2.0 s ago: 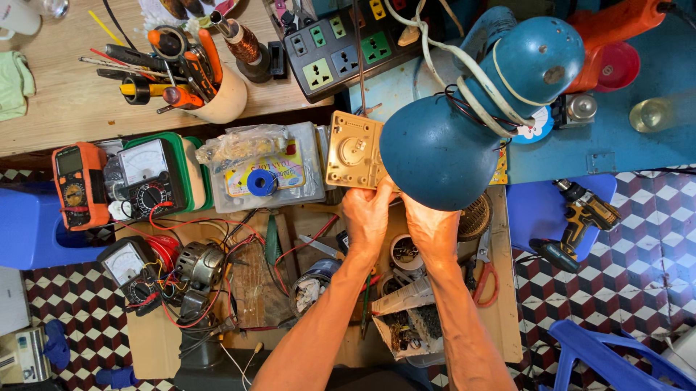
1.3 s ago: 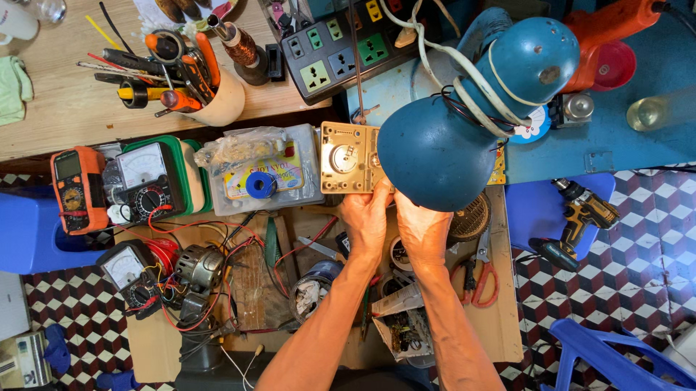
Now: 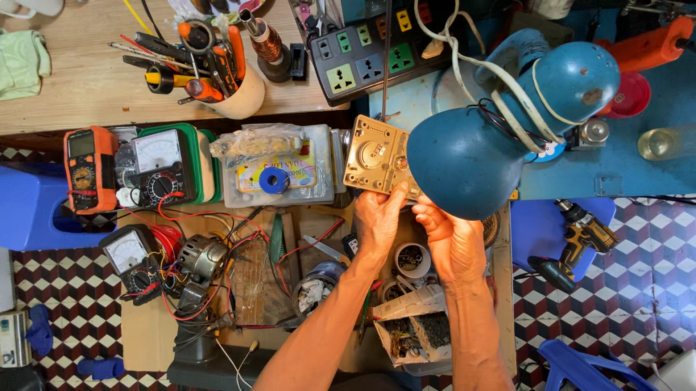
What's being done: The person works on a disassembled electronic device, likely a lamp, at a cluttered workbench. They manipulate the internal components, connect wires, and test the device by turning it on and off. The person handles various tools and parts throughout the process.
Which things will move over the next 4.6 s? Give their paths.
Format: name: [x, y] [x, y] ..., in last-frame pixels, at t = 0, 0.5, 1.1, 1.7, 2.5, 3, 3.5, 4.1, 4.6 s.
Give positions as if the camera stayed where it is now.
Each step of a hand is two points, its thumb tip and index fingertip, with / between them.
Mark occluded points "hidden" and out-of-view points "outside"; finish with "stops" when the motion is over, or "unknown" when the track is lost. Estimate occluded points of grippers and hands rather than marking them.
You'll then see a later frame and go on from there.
left hand: [403, 186]/[404, 195] [402, 186]/[404, 195] [404, 186]/[403, 202] [407, 185]/[407, 202] [408, 186]/[408, 198] [403, 185]/[405, 186] [411, 184]/[409, 208] stops
right hand: [442, 198]/[436, 188] [434, 197]/[436, 185] [423, 191]/[426, 185] [424, 189]/[425, 187] [428, 188]/[432, 185] [431, 180]/[437, 174] stops

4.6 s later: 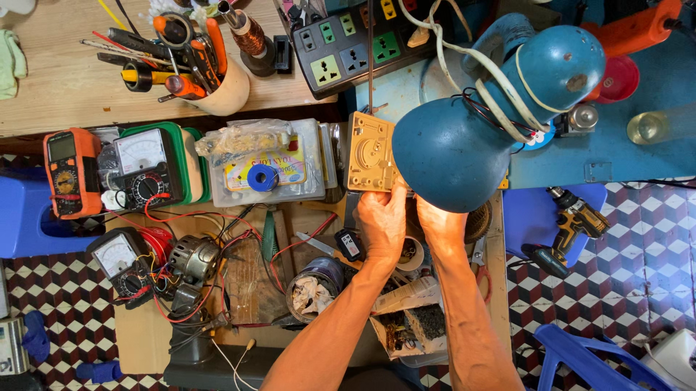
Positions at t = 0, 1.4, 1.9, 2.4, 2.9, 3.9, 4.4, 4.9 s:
beige plastic device housing: [385, 155] [373, 157] [372, 157] [374, 157] [376, 157] [377, 156] [378, 156] [370, 172]
left hand: [399, 181]/[397, 204] [392, 177]/[393, 176] [393, 178]/[393, 175] [394, 176]/[397, 178] [396, 177]/[398, 181] [397, 178]/[398, 194] [397, 178]/[395, 193] [377, 204]/[373, 197]
right hand: [420, 174]/[427, 168] [424, 182]/[440, 163] [415, 179]/[428, 163] [413, 177]/[424, 167] [414, 181]/[426, 167] [413, 177]/[419, 172] [415, 175]/[417, 173] [439, 218]/[447, 206]

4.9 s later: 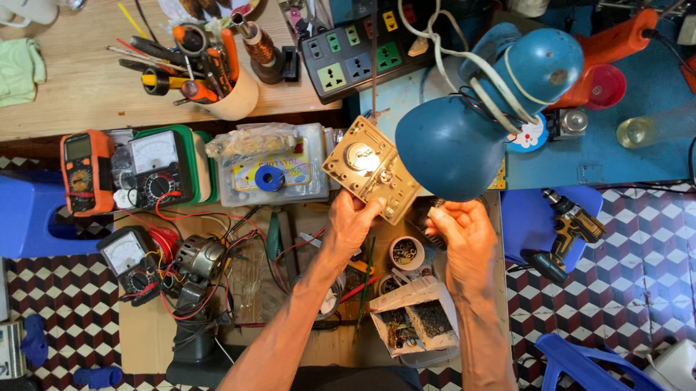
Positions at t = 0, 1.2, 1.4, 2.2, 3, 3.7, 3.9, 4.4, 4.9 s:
beige plastic device housing: [373, 169] [308, 284] [333, 294] [383, 228] [350, 181] [366, 176] [366, 176] [366, 180] [369, 181]
left hand: [380, 199]/[376, 194] [284, 302]/[298, 274] [308, 308]/[324, 282] [350, 237]/[352, 204] [372, 229]/[333, 139] [365, 206]/[360, 153] [367, 192]/[364, 155] [372, 189]/[369, 162] [378, 192]/[374, 159]
right hand: [438, 211]/[445, 200] outside [492, 377]/[492, 358] [415, 210]/[416, 199] [411, 186]/[416, 177] [402, 173]/[409, 160] [405, 172]/[410, 159] [411, 177]/[416, 165] [410, 177]/[411, 170]

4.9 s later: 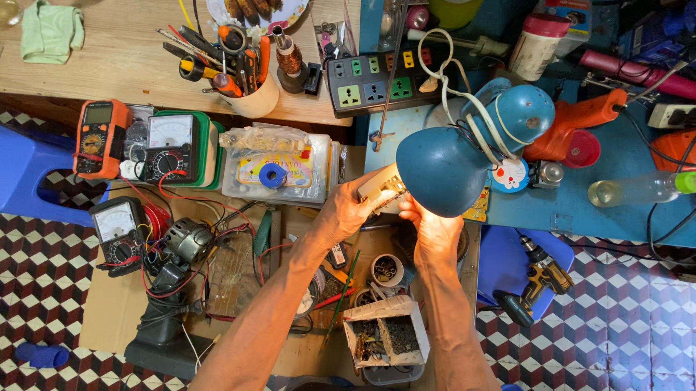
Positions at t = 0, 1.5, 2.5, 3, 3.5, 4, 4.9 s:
left hand: [391, 194]/[391, 169] [390, 199]/[391, 172] [389, 202]/[392, 175] [390, 198]/[392, 174] [390, 199]/[391, 173] [389, 198]/[391, 174] [387, 201]/[397, 182]
right hand: [417, 189]/[419, 184] [421, 189]/[421, 186] [417, 186]/[418, 177] [421, 186]/[423, 181] [436, 190]/[437, 183] [441, 194]/[432, 187] [415, 180]/[418, 179]

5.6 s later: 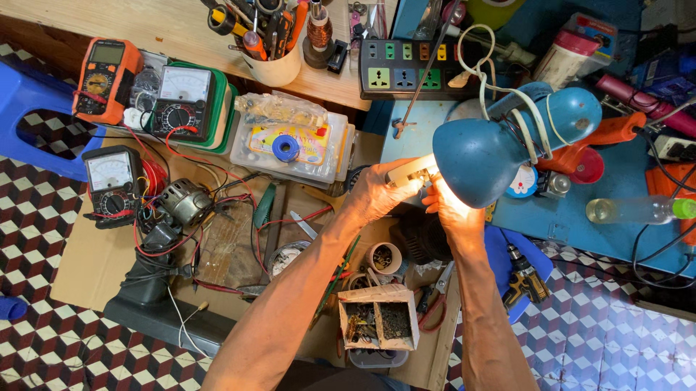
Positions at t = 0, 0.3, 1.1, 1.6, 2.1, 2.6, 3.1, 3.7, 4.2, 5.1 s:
right hand: [438, 176]/[436, 176] [439, 176]/[437, 175] [441, 176]/[441, 175] [442, 167]/[440, 162] stops

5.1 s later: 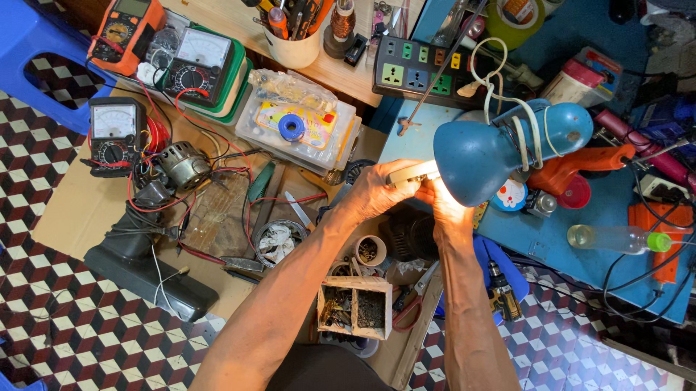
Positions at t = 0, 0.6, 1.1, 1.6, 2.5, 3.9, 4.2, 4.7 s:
right hand: [433, 170]/[432, 166] [436, 171]/[436, 166] [424, 178]/[432, 190] [425, 179]/[430, 184] [422, 178]/[430, 186] [425, 180]/[431, 186] [424, 180]/[433, 183] [424, 181]/[429, 192]

